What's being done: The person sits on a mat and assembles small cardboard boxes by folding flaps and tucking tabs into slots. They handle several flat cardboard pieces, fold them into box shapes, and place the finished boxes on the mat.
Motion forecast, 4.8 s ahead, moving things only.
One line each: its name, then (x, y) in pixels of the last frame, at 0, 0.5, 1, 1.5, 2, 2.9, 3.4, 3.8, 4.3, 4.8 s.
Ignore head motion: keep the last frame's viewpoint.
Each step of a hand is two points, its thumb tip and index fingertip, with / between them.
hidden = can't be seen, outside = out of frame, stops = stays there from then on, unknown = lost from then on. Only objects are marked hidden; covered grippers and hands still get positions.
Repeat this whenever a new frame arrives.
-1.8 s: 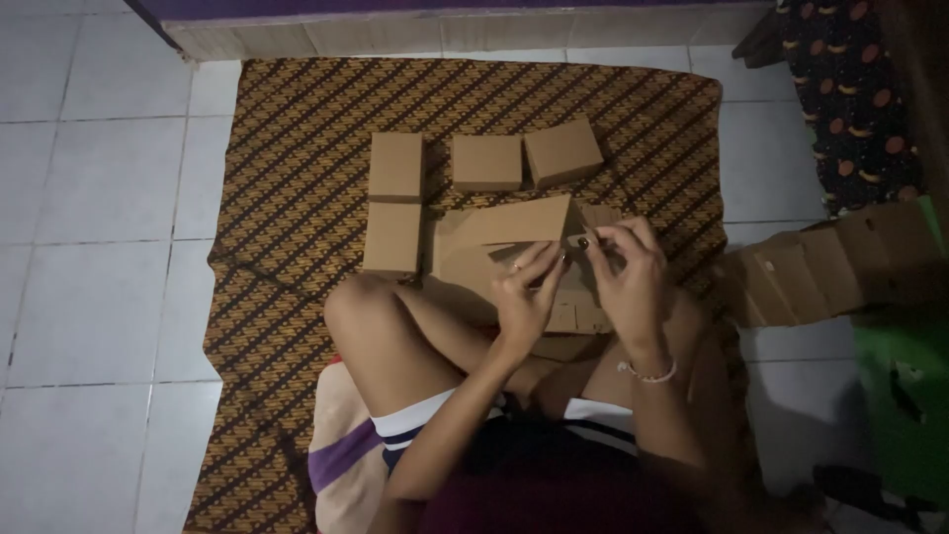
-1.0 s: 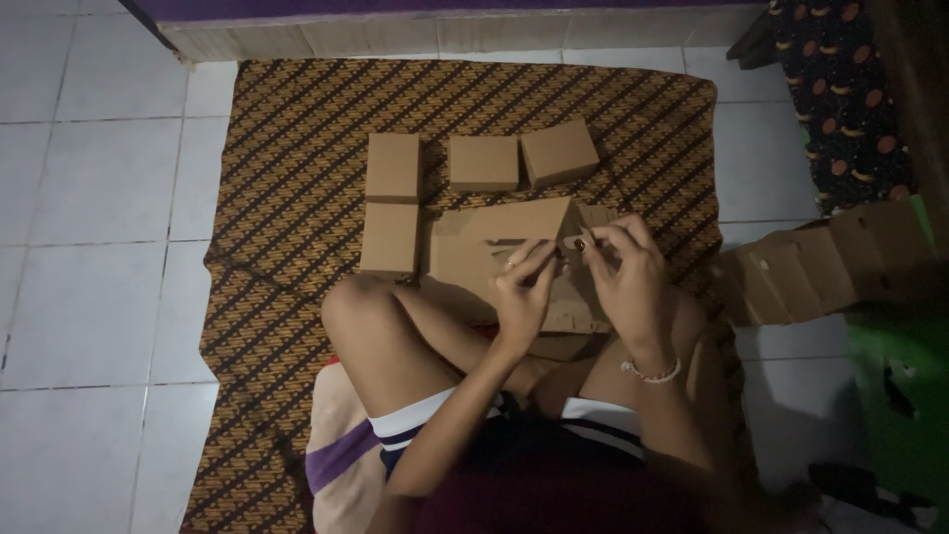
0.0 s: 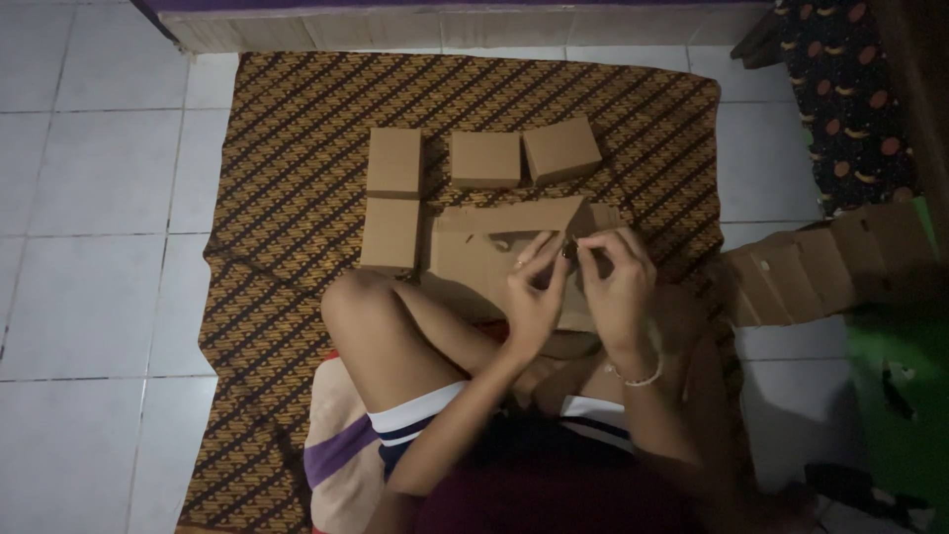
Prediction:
brown cardboard box blank with flaps: (555, 240) (552, 225) (560, 218) (534, 238) (555, 250) (563, 249) (549, 237) (544, 232) stops
left hand: (567, 257)/(563, 236) (542, 244)/(533, 232) (532, 238)/(538, 222) (477, 203)/(480, 206) (547, 253)/(545, 258) (585, 261)/(588, 269) (574, 241)/(578, 249) (577, 238)/(581, 245) (573, 240)/(576, 240) (570, 240)/(573, 238)
right hand: (581, 248)/(582, 246) (570, 265)/(571, 254) (568, 269)/(615, 200) (563, 296)/(596, 258) (583, 243)/(582, 216) (592, 212)/(609, 206) (585, 234)/(602, 236) (585, 236)/(600, 238) (580, 241)/(595, 244) (577, 239)/(595, 242)

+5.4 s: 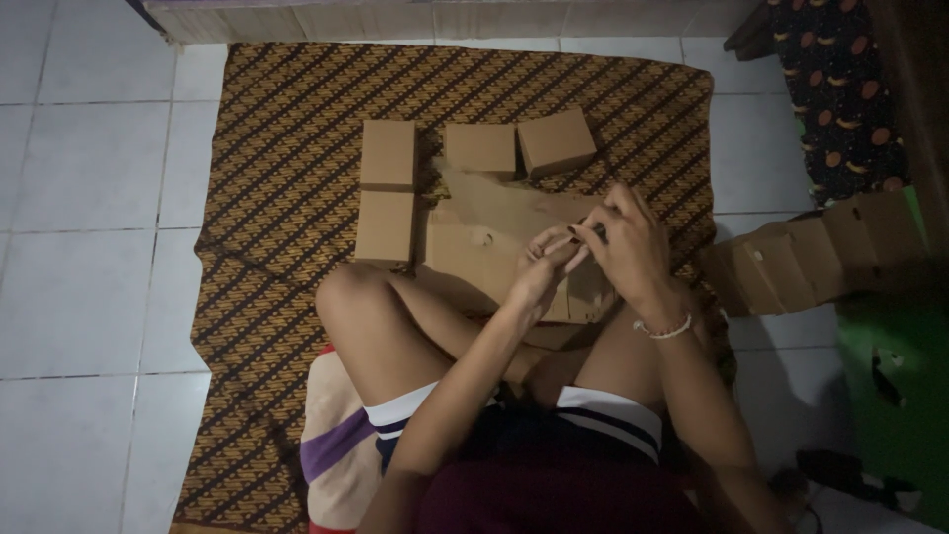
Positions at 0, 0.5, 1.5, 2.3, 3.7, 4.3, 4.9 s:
brown cardboard box blank with flaps: (537, 218) (540, 217) (531, 203) (533, 234) (556, 237) (553, 241) (549, 242)
left hand: (574, 244)/(573, 231) (559, 241)/(564, 231) (590, 260)/(590, 252) (506, 203)/(522, 219) (529, 282)/(526, 282) (552, 272)/(549, 273) (539, 294)/(539, 271)
right hand: (576, 227)/(593, 229) (582, 234)/(592, 237) (558, 241)/(566, 217) (580, 218)/(585, 219) (589, 205)/(592, 206) (581, 212)/(584, 216) (576, 216)/(581, 217)

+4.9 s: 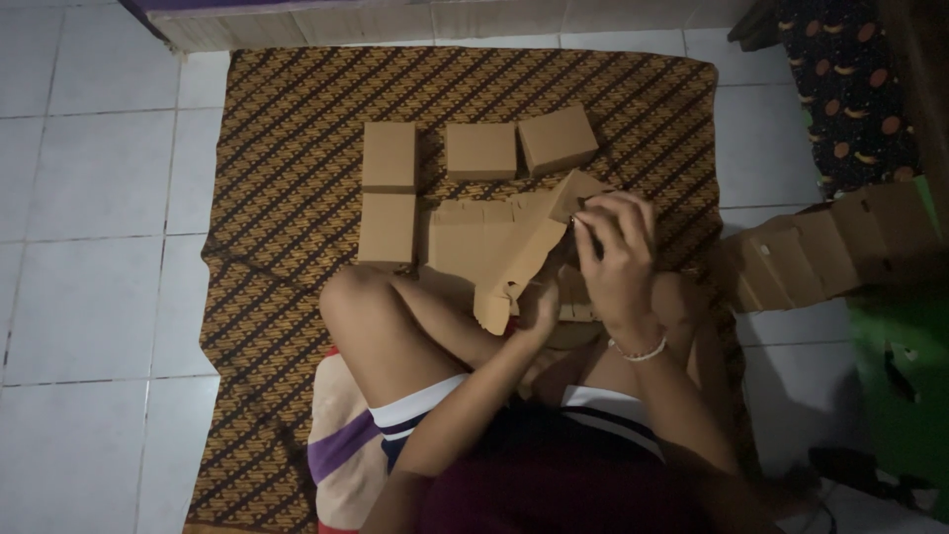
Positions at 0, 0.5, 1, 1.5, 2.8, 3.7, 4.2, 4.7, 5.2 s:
brown cardboard box blank with flaps: (552, 240) (547, 241) (544, 241) (531, 219) (538, 192) (536, 205) stops
left hand: (545, 292)/(544, 269) (536, 283)/(540, 260) (545, 274)/(540, 264) (526, 217)/(517, 226) (443, 202)/(452, 202) (550, 226)/(532, 214) (521, 213)/(500, 195) (527, 212)/(518, 209) (537, 215)/(531, 200)
right hand: (573, 214)/(577, 215) (572, 221)/(578, 220) (569, 225)/(575, 232) (548, 250)/(536, 227) (587, 213)/(606, 159) (570, 215)/(579, 190) (602, 211)/(593, 193) (571, 223)/(576, 217) (563, 213)/(561, 200)

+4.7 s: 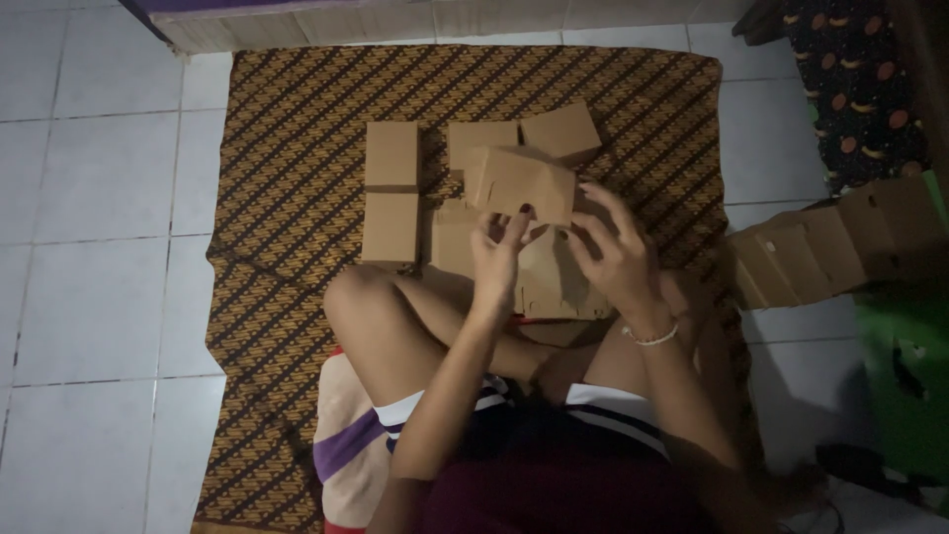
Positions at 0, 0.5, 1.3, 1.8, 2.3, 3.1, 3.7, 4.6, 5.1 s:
brown cardboard box blank with flaps: (537, 208) (536, 204) (540, 207) (541, 209) (538, 209) (535, 215) (524, 208) (498, 209) (499, 210)
left hand: (527, 214)/(517, 211) (537, 217)/(531, 202) (550, 234)/(549, 214) (546, 231)/(544, 216) (546, 225)/(543, 216) (545, 224)/(543, 219) (549, 219)/(528, 204) (514, 195)/(491, 195) (510, 195)/(481, 198)
right hand: (571, 224)/(575, 218) (563, 214)/(560, 201) (573, 210)/(571, 206) (573, 213)/(568, 209) (569, 218)/(566, 214) (558, 216)/(568, 216) (559, 223)/(559, 215) (551, 288)/(565, 266) (568, 265)/(572, 266)

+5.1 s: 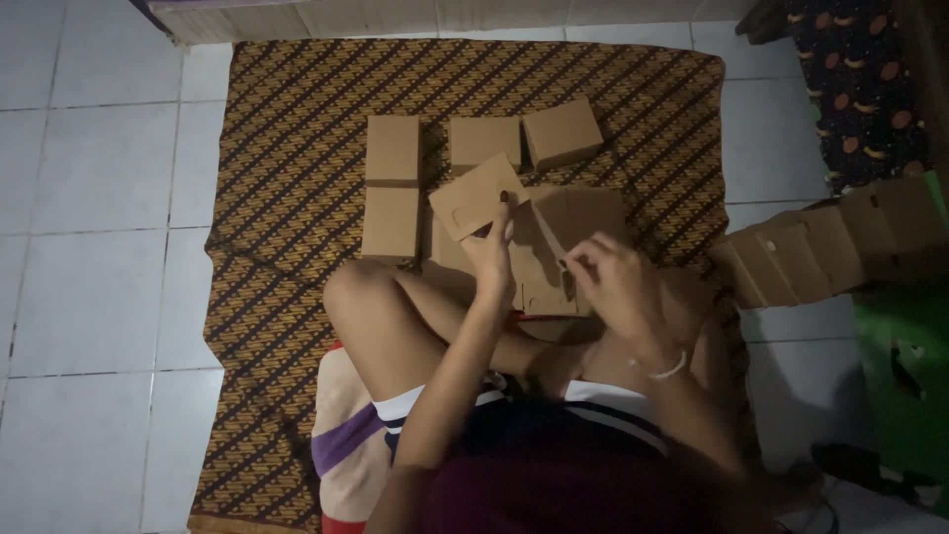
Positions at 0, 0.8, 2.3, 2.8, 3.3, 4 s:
brown cardboard box blank with flaps: (501, 208) (551, 232) (535, 244) (533, 240) (540, 227) (572, 226)
left hand: (512, 193)/(483, 195) (571, 263)/(569, 269) (577, 243)/(583, 253) (570, 230)/(576, 238) (566, 234)/(563, 248) (493, 213)/(495, 215)
right hand: (571, 264)/(575, 264) (591, 238)/(592, 234) (591, 243)/(593, 245) (590, 244)/(594, 247) (600, 243)/(589, 230) (631, 238)/(641, 193)

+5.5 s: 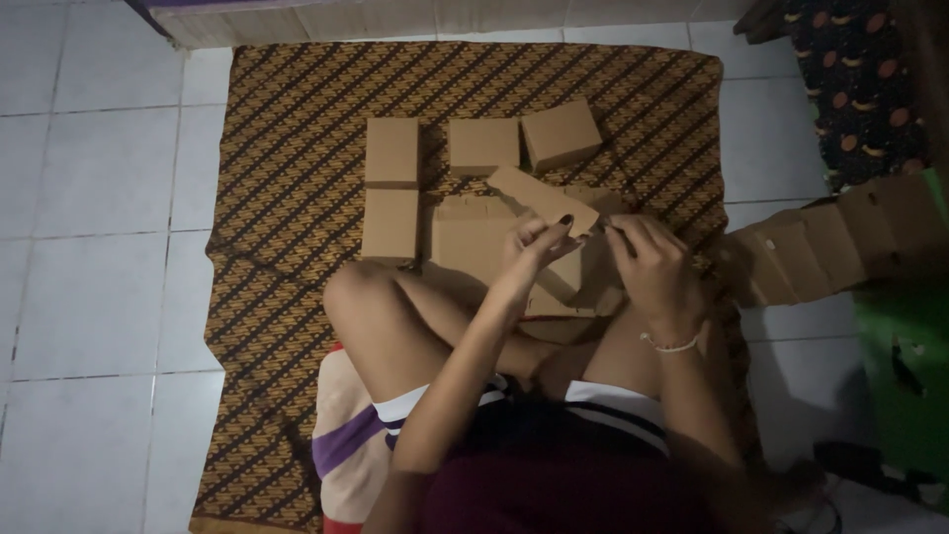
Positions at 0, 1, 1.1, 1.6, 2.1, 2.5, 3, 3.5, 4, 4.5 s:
left hand: (568, 220)/(570, 235) (563, 236)/(560, 236) (566, 234)/(560, 230) (570, 239)/(575, 218) (577, 241)/(577, 220) (580, 243)/(579, 221) (574, 238)/(571, 216) (574, 244)/(575, 222) (556, 229)/(538, 212) (562, 218)/(557, 214)
right hand: (607, 225)/(611, 221) (611, 224)/(608, 222) (613, 220)/(611, 219) (610, 219)/(620, 217) (604, 222)/(611, 219) (601, 223)/(609, 221) (598, 227)/(602, 220) (592, 228)/(594, 230) (568, 243)/(558, 230) (576, 252)/(604, 188)

